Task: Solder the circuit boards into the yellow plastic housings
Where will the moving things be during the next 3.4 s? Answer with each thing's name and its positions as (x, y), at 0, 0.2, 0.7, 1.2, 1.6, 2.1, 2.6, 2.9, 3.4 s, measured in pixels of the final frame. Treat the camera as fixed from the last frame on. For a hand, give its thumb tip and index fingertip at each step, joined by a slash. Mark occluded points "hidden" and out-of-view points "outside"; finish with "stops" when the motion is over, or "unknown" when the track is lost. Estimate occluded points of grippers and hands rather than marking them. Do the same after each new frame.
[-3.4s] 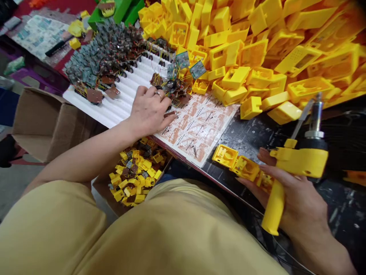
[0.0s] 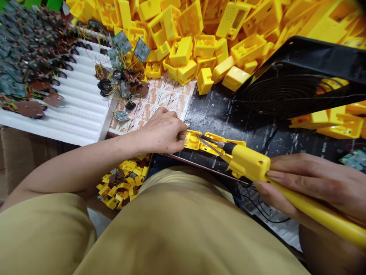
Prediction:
yellow soldering gun: (249, 163) (244, 161) (239, 161) (233, 160) (247, 160) (234, 144) (224, 132) (219, 126) (233, 108)
yellow plastic housing: (193, 141) (193, 141) (191, 141) (192, 141) (193, 140) (192, 140) (193, 133) (181, 124) (181, 123)
yellow plastic housing: (213, 144) (213, 144) (213, 144) (213, 144) (213, 144) (213, 144) (199, 143) (192, 142) (186, 140)
yellow plastic housing: (236, 145) (236, 145) (236, 145) (236, 145) (236, 145) (236, 145) (216, 148) (207, 150) (205, 147)
small green circuit board with wires: (121, 116) (121, 116) (121, 116) (121, 116) (121, 116) (121, 116) (121, 116) (158, 124) hidden
left hand: (179, 141)/(177, 143) (180, 140)/(177, 143) (181, 131)/(183, 134) (182, 131)/(180, 135) (182, 131)/(179, 135) (183, 129)/(178, 134) (190, 140)/(203, 124) (129, 118)/(133, 117) (174, 120)/(178, 118)
right hand: (254, 180)/(259, 178) (247, 178)/(248, 170) unknown

